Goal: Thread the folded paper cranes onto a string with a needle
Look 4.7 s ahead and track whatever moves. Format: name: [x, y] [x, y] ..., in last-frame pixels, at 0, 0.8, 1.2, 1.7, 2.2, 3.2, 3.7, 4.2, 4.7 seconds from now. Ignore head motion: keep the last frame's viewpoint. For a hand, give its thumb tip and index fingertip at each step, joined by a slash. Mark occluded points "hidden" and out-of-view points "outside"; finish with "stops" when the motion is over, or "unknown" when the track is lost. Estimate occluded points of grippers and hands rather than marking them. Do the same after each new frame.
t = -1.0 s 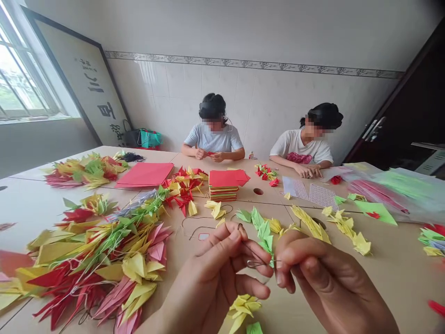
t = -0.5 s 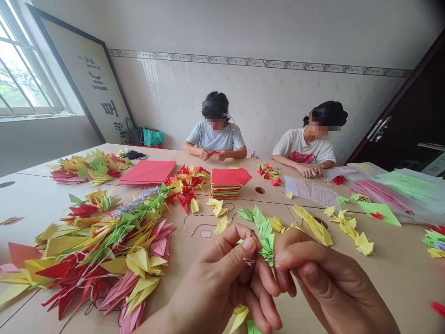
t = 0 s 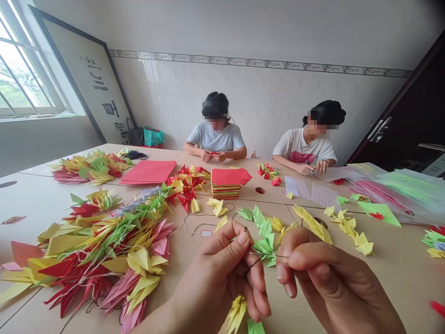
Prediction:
metal needle: [281, 257] [312, 238] [318, 239] [309, 248] [317, 251] [281, 275] [278, 286] [285, 287] [303, 278]
black thread with strung yellow cranes: [240, 299] [256, 275] [255, 287] [256, 280] [258, 259] [252, 303] [255, 312] [276, 308] outside
left hand: [245, 230]/[252, 250] [229, 219]/[233, 217] [246, 233]/[245, 244] [260, 252]/[259, 261] [265, 260]/[268, 266] [271, 261]/[268, 267] [270, 275]/[275, 273] [276, 277]/[269, 277] [267, 258]/[253, 266]
right hand: [315, 264]/[292, 270] [333, 237]/[317, 236] [340, 235]/[321, 233] [337, 248]/[313, 236] [298, 249]/[284, 239] [297, 269]/[289, 261] [318, 292]/[305, 288] [336, 297]/[322, 290] [353, 282]/[336, 272]

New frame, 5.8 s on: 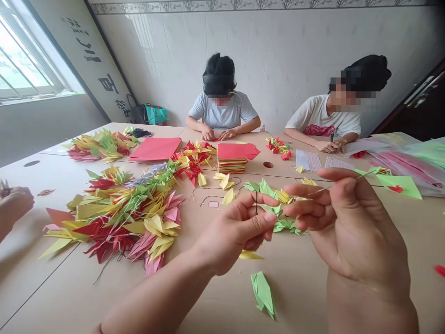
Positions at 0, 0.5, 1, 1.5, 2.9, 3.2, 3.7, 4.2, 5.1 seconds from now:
metal needle: [362, 177] outside [395, 191] [344, 179] hidden hidden [302, 215] [276, 218] [278, 222]
black thread with strung yellow cranes: [252, 249] [260, 249] [395, 284] [288, 237] [257, 248] [260, 251] [260, 251] [265, 253] [274, 253]
yellow paper crane: [225, 183] [225, 183] [224, 178] [225, 168] [280, 213] [282, 220] [241, 189] [239, 195] [246, 208]
left hand: [279, 209]/[274, 205] [271, 213]/[266, 200] [229, 179]/[225, 176] [231, 167]/[233, 167] [269, 210]/[270, 197] [264, 213]/[289, 223] [242, 184]/[259, 176] [243, 186]/[264, 177] [248, 198]/[269, 185]
right hand: [338, 175]/[322, 172] [435, 183]/[390, 173] [385, 205]/[370, 177] [329, 203]/[320, 183] [298, 231]/[297, 227] [309, 230]/[300, 227] [299, 225]/[295, 218] [288, 226]/[282, 229] [297, 228]/[287, 230]

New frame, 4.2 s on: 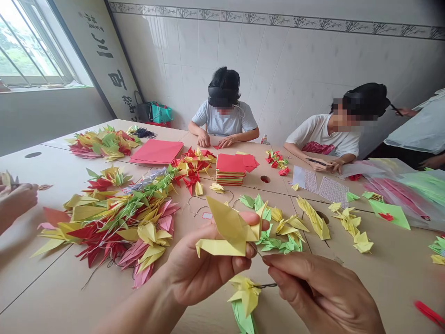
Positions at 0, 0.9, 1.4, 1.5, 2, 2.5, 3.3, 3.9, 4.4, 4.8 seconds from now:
metal needle: [263, 257] [264, 261] [268, 257] [269, 257] [273, 253] hidden hidden hidden hidden hidden
black thread with strung yellow cranes: [248, 292] [257, 293] [257, 301] [256, 303] [244, 274] [247, 287] [247, 277] [246, 283] [250, 284] [240, 290]
yellow paper crane: [231, 234] [235, 250] [252, 257] [253, 256] [240, 239] [259, 252] [255, 252] [257, 269] [259, 269] [249, 266]
left hand: [234, 228]/[255, 218] [237, 245]/[259, 226] [262, 254]/[273, 238] [261, 247]/[273, 238] [252, 232]/[260, 218] [262, 257]/[279, 235] [259, 244]/[260, 264] [267, 257]/[263, 273] [256, 261]/[254, 278] [260, 240]/[264, 279]
right hand: [272, 268]/[266, 270] [280, 271]/[271, 271] [266, 260]/[267, 267] [264, 259]/[267, 266] [274, 252]/[274, 261] [276, 253]/[281, 268] [258, 248]/[249, 246] [282, 243]/[284, 252] [253, 250]/[246, 258] [272, 241]/[272, 250]

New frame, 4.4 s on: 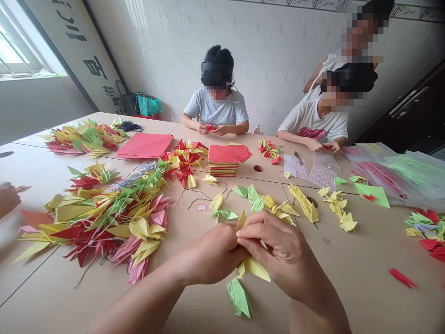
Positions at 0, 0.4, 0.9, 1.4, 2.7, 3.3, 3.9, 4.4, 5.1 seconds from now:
black thread with strung yellow cranes: [240, 270] [230, 277] [233, 298] [227, 296] [218, 260] [207, 260] [203, 258] [202, 263] [223, 272]
yellow paper crane: [250, 255] [240, 254] [244, 245] [241, 259] [241, 256] [231, 253] [235, 260] [235, 260] [235, 271]
yellow paper crane: [217, 202] [217, 202] [217, 202] [217, 202] [217, 202] [217, 202] [217, 200] [234, 212] [251, 245]
left hand: [247, 248]/[245, 264] [249, 227]/[255, 264] [238, 249]/[247, 266] [239, 264]/[239, 283] [212, 268]/[221, 243] [200, 258]/[203, 255] [221, 200]/[219, 194] [232, 208]/[225, 210] [246, 259]/[246, 242]
right hand: [244, 237]/[236, 246] [261, 227]/[261, 236] [265, 234]/[262, 239] [281, 227]/[277, 233] [289, 242]/[282, 234] [315, 238]/[306, 230] [286, 237]/[278, 228] [275, 239]/[269, 222] [274, 237]/[269, 240]

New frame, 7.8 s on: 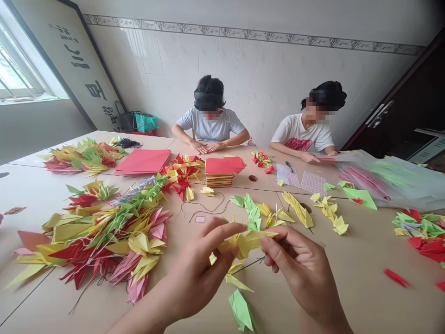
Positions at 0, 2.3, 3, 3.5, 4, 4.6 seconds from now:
metal needle: hidden [244, 299] [234, 268] [235, 268] hidden hidden
black thread with strung yellow cranes: [233, 272] [245, 309] [223, 290] [225, 288] [224, 295] [225, 293]
yellow paper crane: [237, 279] hidden [222, 305] [221, 308] [221, 305] [222, 301]
yellow paper crane: [247, 241] [247, 262] [247, 250] [250, 253] [249, 248] [248, 243]
left hand: [232, 247]/[246, 231] [226, 295]/[256, 275] [244, 294]/[250, 254] [240, 299]/[252, 259] [239, 287]/[238, 263] [238, 276]/[234, 274]
right hand: [262, 235]/[261, 249] [240, 312]/[239, 301] [259, 259]/[259, 269] [255, 241]/[242, 246] [256, 239]/[250, 246] [263, 232]/[259, 237]

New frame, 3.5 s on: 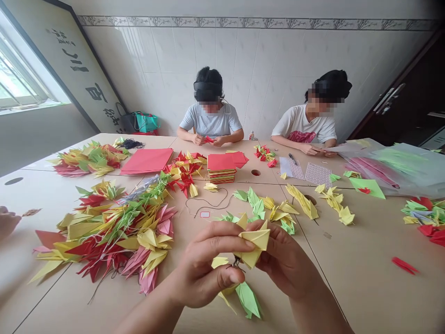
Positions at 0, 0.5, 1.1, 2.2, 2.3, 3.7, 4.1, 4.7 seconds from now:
metal needle: [238, 258] hidden hidden hidden hidden hidden hidden [310, 237]
black thread with strung yellow cranes: [229, 276] [228, 283] [229, 280] [228, 285] [229, 281] [228, 281] [233, 291] [219, 270]
yellow paper crane: [227, 295] [227, 292] [228, 289] [229, 296] [230, 288] [233, 294] [236, 300] hidden
yellow paper crane: [252, 243] [252, 238] [251, 234] [252, 235] [251, 235] [248, 245] [252, 256] [236, 252]
left hand: [243, 286]/[254, 248] [243, 274]/[241, 252] [241, 265]/[237, 263] [244, 256]/[238, 257] [243, 254]/[237, 255] [242, 246]/[238, 243] [247, 254]/[244, 250] [225, 252]/[225, 229]
right hand: [257, 231]/[246, 237] [258, 230]/[253, 237] [265, 223]/[261, 228] [273, 212]/[270, 217] [276, 207]/[275, 212] [251, 254]/[243, 256] [253, 255]/[250, 263] [310, 230]/[307, 230]

